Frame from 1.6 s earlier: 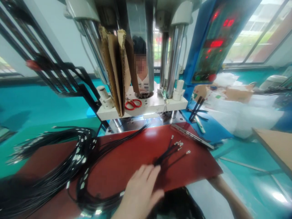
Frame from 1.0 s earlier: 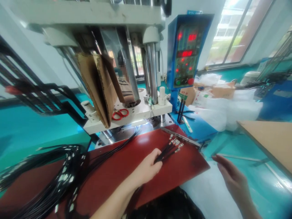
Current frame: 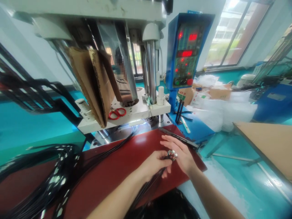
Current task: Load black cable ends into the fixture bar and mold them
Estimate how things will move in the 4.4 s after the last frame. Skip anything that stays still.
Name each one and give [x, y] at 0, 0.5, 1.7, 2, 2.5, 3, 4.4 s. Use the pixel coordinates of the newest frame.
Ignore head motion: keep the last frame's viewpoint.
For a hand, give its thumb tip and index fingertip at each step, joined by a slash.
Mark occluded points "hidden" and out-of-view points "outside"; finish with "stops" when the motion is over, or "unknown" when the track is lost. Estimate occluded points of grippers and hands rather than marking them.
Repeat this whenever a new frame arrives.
bunch of black cables with metal plugs: [159, 169] [156, 164] [164, 169] [160, 162] [152, 162] [152, 165] [158, 169]
metal fixture bar: [179, 137] [179, 137] [176, 137] [177, 138] [170, 146] [175, 149] [169, 149]
left hand: [174, 161]/[171, 161] [166, 152]/[166, 154] [174, 164]/[172, 162] [166, 156]/[167, 157] [163, 154]/[162, 159] [163, 156]/[163, 161] [169, 163]/[170, 162]
right hand: [171, 142]/[165, 137] [171, 147]/[170, 139] [182, 142]/[178, 138] [188, 147]/[183, 145] [174, 153]/[172, 154] [173, 152]/[172, 155] [170, 162]/[167, 152]

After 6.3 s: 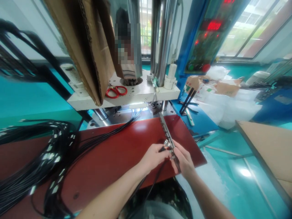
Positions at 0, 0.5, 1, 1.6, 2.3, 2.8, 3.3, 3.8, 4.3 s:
bunch of black cables with metal plugs: [155, 161] [149, 159] [149, 162] [150, 163] [151, 163] [145, 166] [149, 166] stops
metal fixture bar: [170, 141] [168, 142] [170, 141] [169, 141] [165, 141] [164, 142] [164, 142] [162, 142] [165, 143]
left hand: [172, 152]/[170, 156] [165, 146]/[163, 149] [163, 143]/[162, 147] [162, 140]/[164, 148] [166, 148]/[164, 153] [154, 141]/[152, 143] [161, 144]/[161, 153] [156, 138]/[157, 143] [157, 140]/[155, 146]
right hand: [174, 147]/[169, 139] [172, 147]/[168, 139] [175, 147]/[170, 140] [173, 146]/[168, 139] [170, 149]/[166, 141] [170, 149]/[166, 141] [170, 149]/[165, 142] [168, 149]/[164, 142] [171, 149]/[165, 142]

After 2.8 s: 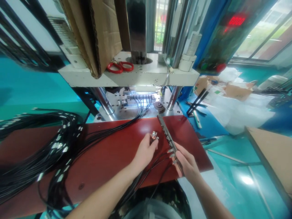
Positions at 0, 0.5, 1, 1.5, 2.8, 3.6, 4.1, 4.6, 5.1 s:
metal fixture bar: [170, 142] [170, 143] [168, 142] [170, 143] [169, 144] [165, 146] [167, 147] [164, 147] [164, 144]
left hand: [159, 141]/[158, 142] [167, 144]/[166, 153] [163, 138]/[163, 143] [163, 140]/[160, 146] [160, 138]/[157, 145] [159, 139]/[154, 145] [151, 136]/[150, 142] [154, 137]/[151, 142] [162, 152]/[163, 154]
right hand: [177, 150]/[171, 142] [176, 150]/[170, 143] [174, 150]/[169, 142] [177, 151]/[171, 143] [176, 151]/[169, 143] [172, 153]/[166, 145] [174, 153]/[168, 146] [171, 153]/[165, 145] [171, 152]/[165, 145]

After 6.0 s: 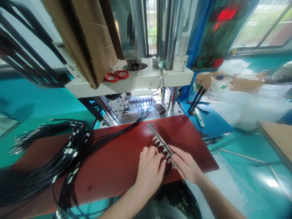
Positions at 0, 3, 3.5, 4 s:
bunch of black cables with metal plugs: [153, 164] hidden hidden [166, 163]
metal fixture bar: [165, 147] [172, 143] stops
metal fixture bar: [141, 100] hidden [140, 113] [181, 116]
bunch of black cables with molded ends: [128, 128] [125, 128] [144, 135] [173, 171]
left hand: [163, 159]/[165, 160] [133, 123]/[137, 121] [148, 125]/[156, 128] [179, 180]/[180, 183]

